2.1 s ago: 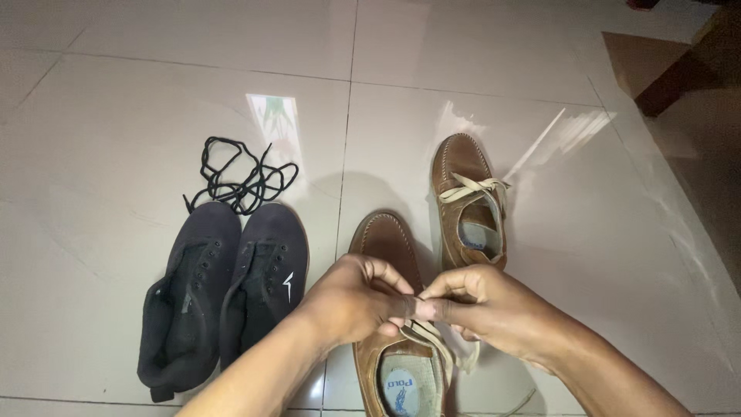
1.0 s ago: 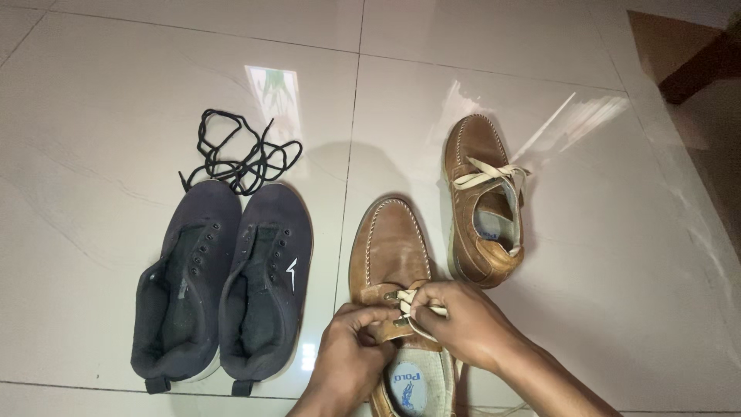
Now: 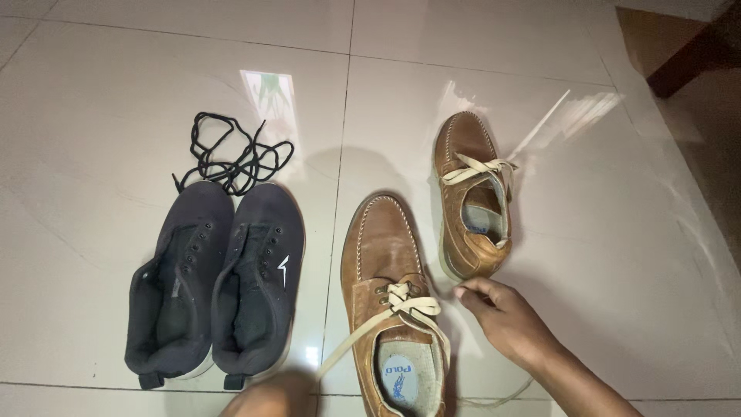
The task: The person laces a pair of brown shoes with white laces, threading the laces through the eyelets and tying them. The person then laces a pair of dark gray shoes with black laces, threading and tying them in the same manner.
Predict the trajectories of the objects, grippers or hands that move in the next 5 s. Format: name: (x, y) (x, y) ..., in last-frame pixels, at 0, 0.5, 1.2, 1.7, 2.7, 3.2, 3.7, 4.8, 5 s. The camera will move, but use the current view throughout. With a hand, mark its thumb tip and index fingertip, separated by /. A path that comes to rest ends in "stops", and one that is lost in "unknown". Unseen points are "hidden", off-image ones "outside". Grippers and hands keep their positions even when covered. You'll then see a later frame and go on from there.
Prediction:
white shoelace: (404, 305) (402, 300) (397, 302) (405, 301) (425, 300) (427, 294) (417, 297) (424, 296) (419, 307)
left hand: (328, 331)/(330, 312) (362, 323)/(376, 294) (338, 347)/(336, 370) (317, 350)/(316, 371) (409, 289)/(391, 275) (416, 284)/(428, 278) (415, 277)/(420, 279) (414, 296)/(426, 287) (409, 299)/(419, 289)
right hand: (453, 292)/(455, 300) (423, 298)/(415, 289) (443, 331)/(448, 349) (477, 334)/(490, 357) (434, 287)/(453, 270) (427, 290)/(435, 286) (427, 292)/(431, 287) (418, 303)/(430, 288) (422, 302)/(422, 298)

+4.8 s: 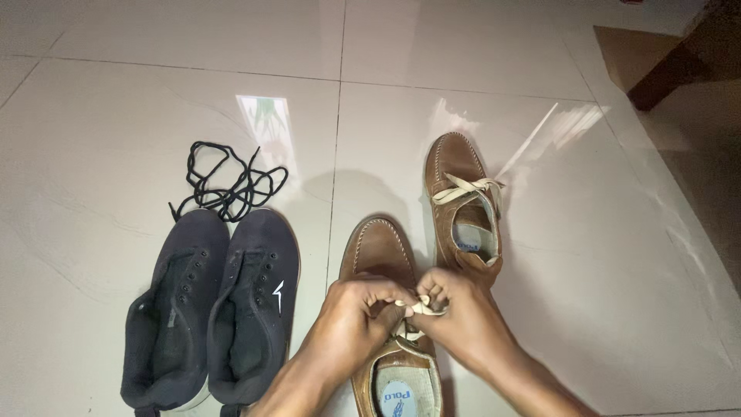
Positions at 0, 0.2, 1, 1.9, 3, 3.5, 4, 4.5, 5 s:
brown leather shoe: (389, 334) (389, 334) (389, 334) (389, 334) (397, 292) (411, 210) (405, 205) (403, 199) (394, 207)
white shoelace: (413, 312) (409, 322) (395, 317) (394, 323) (407, 190) stops
dark gray sneaker: (254, 307) (254, 307) (254, 307) (254, 307) (254, 307) (254, 307) (254, 307) (254, 307) (290, 299)
dark gray sneaker: (175, 308) (175, 308) (175, 308) (175, 308) (175, 308) (175, 308) (175, 308) (175, 308) (220, 308)
left hand: (403, 311)/(415, 302) (399, 315)/(408, 305) (340, 326)/(345, 316) (318, 326)/(319, 326) (375, 355)/(360, 327) (385, 252)/(374, 249) (385, 240)/(370, 237) (317, 261)/(310, 240) (247, 322)/(256, 295)
right hand: (409, 319)/(421, 303) (412, 318)/(414, 313) (446, 311)/(446, 319) (464, 325)/(463, 335) (431, 347)/(440, 299) (435, 253)/(436, 230) (429, 245)/(433, 230) (427, 231)/(437, 209) (292, 327)/(301, 300)

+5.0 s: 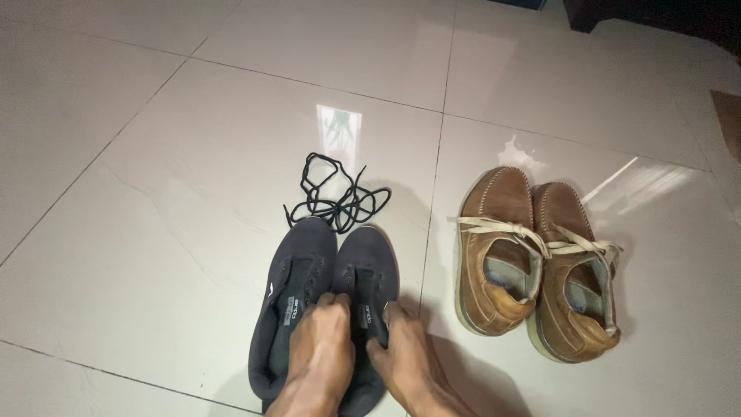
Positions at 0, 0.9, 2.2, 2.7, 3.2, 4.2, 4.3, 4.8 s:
dark gray sneaker: (365, 313) (408, 327) (407, 318) stops
dark gray sneaker: (294, 307) (285, 297) (288, 328) stops
black shoelace: (328, 193) (328, 193) (321, 189) (406, 180) (477, 174) (600, 240) (613, 259) (552, 279)
left hand: (337, 330)/(347, 306) (365, 307)/(360, 290) (325, 225)/(316, 191) (341, 188)/(324, 221) (495, 168)/(477, 194) (531, 221)/(475, 259) (525, 229)/(482, 266) (544, 263)/(506, 300)
right hand: (374, 343)/(384, 318) (397, 317)/(423, 297) (329, 202)/(330, 210) (500, 177)/(491, 191) (458, 200)/(450, 182) (666, 260)/(657, 272) (708, 284)/(693, 294) (567, 287)/(537, 279)

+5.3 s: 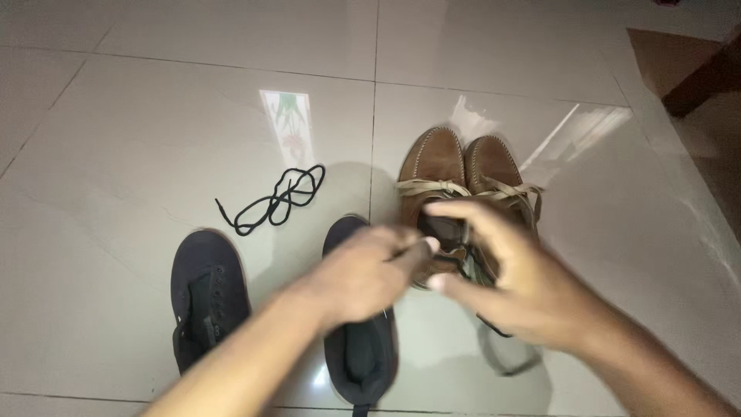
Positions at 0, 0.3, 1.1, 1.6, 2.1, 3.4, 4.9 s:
dark gray sneaker: (359, 327) (359, 327) (345, 329) (341, 337) (344, 330) stops
black shoelace: (452, 264) (458, 369) (451, 384) (482, 327) (481, 323) (481, 319) (475, 318)
left hand: (424, 248)/(407, 272) (400, 268)/(391, 287) (320, 361)/(337, 327) (323, 319)/(335, 305) (335, 312)/(342, 303) (344, 313)/(348, 301) (344, 314)/(349, 311)
right hand: (436, 284)/(430, 216) (404, 274)/(395, 260) (403, 285)/(405, 294) (369, 291)/(369, 292) (366, 292)/(368, 289) (363, 300)/(359, 296) (358, 322)/(367, 319)

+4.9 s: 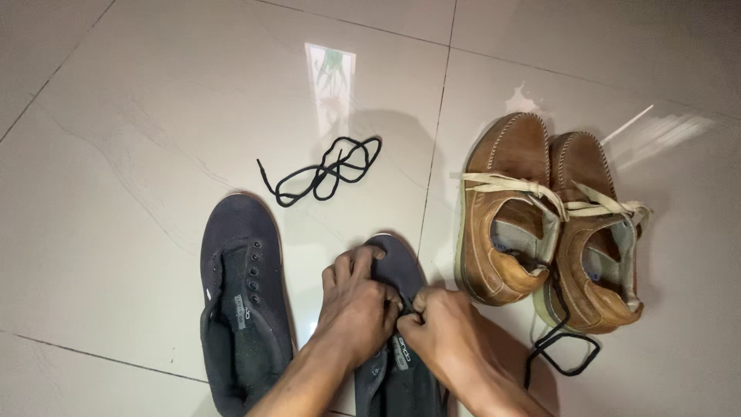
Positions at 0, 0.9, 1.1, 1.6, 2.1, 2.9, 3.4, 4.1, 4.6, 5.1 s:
dark gray sneaker: (397, 330) (398, 340) (397, 339) (401, 339) (400, 338) (409, 357) (409, 357) (409, 357) (409, 357) (402, 332)
black shoelace: (553, 345) (359, 265) (358, 267) (553, 354) (546, 347) (438, 296) (439, 234) (478, 333) (464, 352) (489, 326)
left hand: (394, 311)/(398, 308) (258, 200)/(261, 201) (236, 163)/(243, 169) (394, 304)/(389, 279) (382, 308)/(382, 290) (423, 264)/(429, 256) (376, 227)/(352, 251) (445, 254)/(423, 254) (390, 250)/(380, 263) (377, 312)/(368, 295)
right hand: (408, 322)/(416, 320) (413, 318)/(423, 319) (414, 320)/(425, 323) (411, 319)/(416, 313) (413, 313)/(421, 310) (396, 311)/(439, 214) (504, 250)/(491, 252) (444, 279)/(433, 265) (434, 284)/(429, 282) (394, 304)/(394, 295)

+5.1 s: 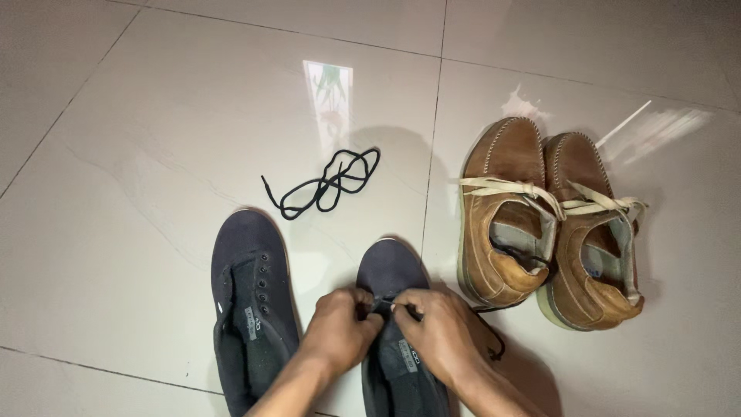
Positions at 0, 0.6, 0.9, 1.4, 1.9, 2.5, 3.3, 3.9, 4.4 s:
black shoelace: (486, 324) (476, 321) (478, 324) (358, 282) (364, 292) (349, 266) (344, 266) (333, 254) (389, 313)
left hand: (378, 316)/(369, 301) (375, 320)/(370, 306) (372, 303)/(375, 312) (295, 248)/(304, 242) (328, 217)/(321, 236) (299, 218)/(318, 233) (308, 165)/(336, 184) (246, 69)/(268, 126) (316, 64)/(299, 112)
right hand: (393, 308)/(393, 300) (391, 306)/(390, 306) (391, 308)/(389, 302) (389, 314)/(399, 296) (391, 321)/(404, 295) (394, 325)/(405, 292) (368, 329)/(371, 282) (372, 331)/(382, 283) (462, 293)/(491, 317)

